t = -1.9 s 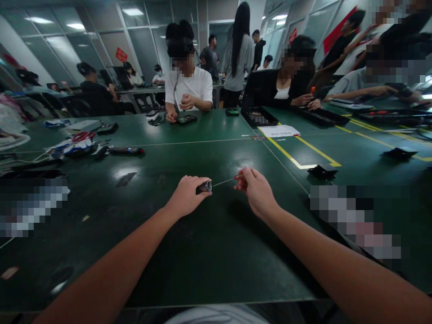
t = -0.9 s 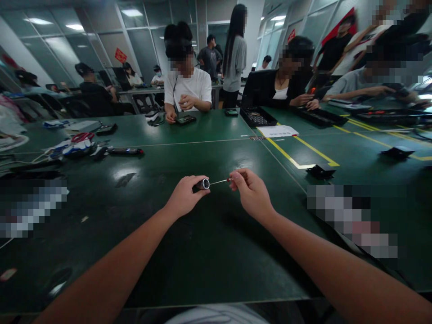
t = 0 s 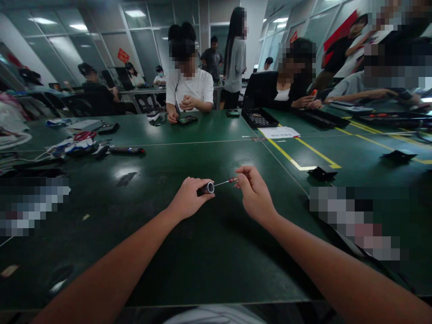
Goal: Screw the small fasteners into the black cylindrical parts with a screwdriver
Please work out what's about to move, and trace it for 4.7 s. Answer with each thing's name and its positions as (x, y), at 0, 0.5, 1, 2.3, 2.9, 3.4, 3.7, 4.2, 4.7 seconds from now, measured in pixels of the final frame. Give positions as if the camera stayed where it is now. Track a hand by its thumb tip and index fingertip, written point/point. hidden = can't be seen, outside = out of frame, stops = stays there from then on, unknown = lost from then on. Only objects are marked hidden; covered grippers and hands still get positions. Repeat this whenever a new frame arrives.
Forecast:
black cylindrical part with silver rim: (206, 189) (205, 187) (207, 187) (206, 190) (206, 191) (200, 182) (206, 186) (215, 199) (180, 182)
small round metal end cap: (211, 187) (210, 186) (213, 187) (212, 189) (213, 190) (222, 201) (222, 201) (221, 201) hidden
left hand: (212, 195)/(214, 184) (212, 193)/(213, 183) (213, 192)/(214, 182) (214, 196)/(214, 185) (214, 197)/(214, 185) (210, 187)/(209, 179) (214, 191)/(215, 188) (223, 205)/(223, 202) (195, 181)/(195, 182)
right hand: (239, 174)/(234, 173) (239, 173)/(234, 173) (244, 167)/(240, 175) (240, 171)/(238, 174) (234, 175)/(232, 178) (240, 170)/(238, 173) (241, 169)/(239, 172) (240, 169)/(239, 173) (238, 171)/(236, 175)

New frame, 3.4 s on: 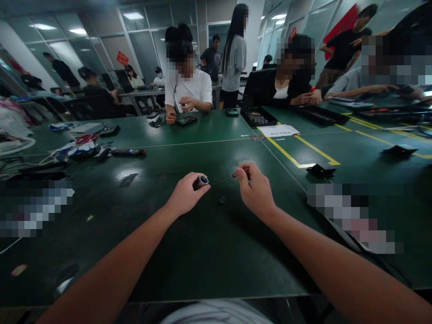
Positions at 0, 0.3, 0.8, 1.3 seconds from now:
black cylindrical part with silver rim: (200, 182) (205, 186) (215, 199) (179, 183)
left hand: (209, 187)/(208, 179) (213, 190)/(214, 187) (223, 204)/(223, 201) (194, 181)/(195, 182)

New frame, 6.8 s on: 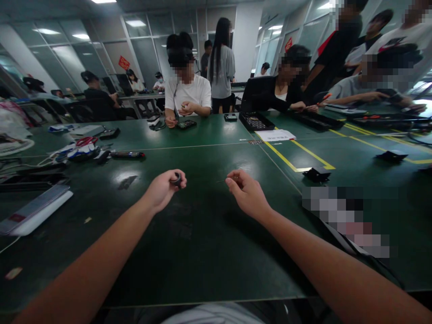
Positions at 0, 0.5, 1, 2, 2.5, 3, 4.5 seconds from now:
black cylindrical part with silver rim: (175, 181) (205, 189) stops
left hand: (177, 179)/(182, 180) (207, 196)/(211, 190) (212, 194)/(214, 187) stops
right hand: (227, 179)/(226, 179) (229, 178)/(230, 181) (235, 175)/(233, 175) (230, 180)/(229, 177) (232, 178)/(227, 182) (235, 181)/(227, 181) (235, 182)/(233, 175)

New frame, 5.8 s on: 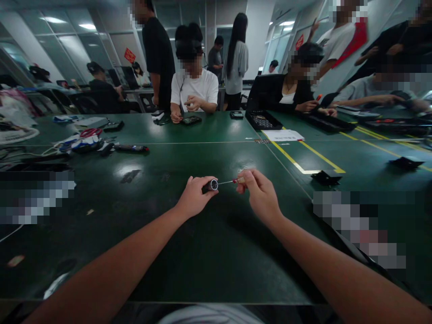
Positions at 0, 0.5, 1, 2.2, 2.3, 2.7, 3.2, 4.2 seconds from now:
black cylindrical part with silver rim: (210, 186) (207, 185) (208, 187) (210, 190) (210, 190) (207, 184) (211, 195) (186, 174)
small round metal end cap: (214, 184) (211, 183) (213, 185) (216, 190) (217, 191) (218, 194) (218, 194) hidden
left hand: (216, 191)/(218, 181) (214, 189)/(216, 180) (215, 191)/(217, 181) (215, 194)/(217, 184) (215, 195)/(217, 184) (213, 188)/(214, 178) (216, 199)/(218, 192) (198, 170)/(199, 171)

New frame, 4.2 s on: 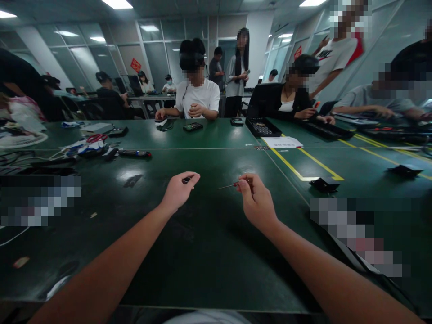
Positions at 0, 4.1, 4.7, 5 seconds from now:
black cylindrical part with silver rim: (187, 180) (54, 215) (162, 178) (193, 183)
left hand: (199, 176)/(199, 177) (66, 208)/(67, 203) (164, 176)/(167, 175) (194, 182)/(198, 179)

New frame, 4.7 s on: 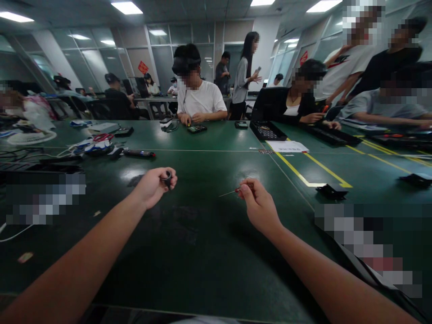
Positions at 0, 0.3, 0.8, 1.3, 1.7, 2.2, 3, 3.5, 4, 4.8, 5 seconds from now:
black cylindrical part with silver rim: (167, 178) (197, 185) (203, 189) (210, 193) (211, 193) (210, 193) (212, 195) (211, 194) (213, 194) stops
small round metal end cap: hidden hidden (203, 186) (213, 192) (215, 193) (214, 192) (217, 193) (215, 192) (217, 194) stops
left hand: (169, 176)/(172, 175) (199, 183)/(203, 181) (204, 188)/(209, 188) (215, 197)/(216, 191) (216, 199)/(220, 188) (216, 198)/(220, 187) (218, 198)/(221, 189) (217, 197)/(220, 187) (217, 198)/(222, 189) stops
right hand: (242, 185)/(240, 186) (243, 185)/(240, 187) (242, 185)/(240, 187) (244, 185)/(240, 184) (241, 187)/(239, 185) (237, 193)/(232, 187) (239, 192)/(234, 187) (239, 191)/(238, 189) (250, 177)/(247, 186) (245, 184)/(240, 187) (246, 185)/(240, 187)

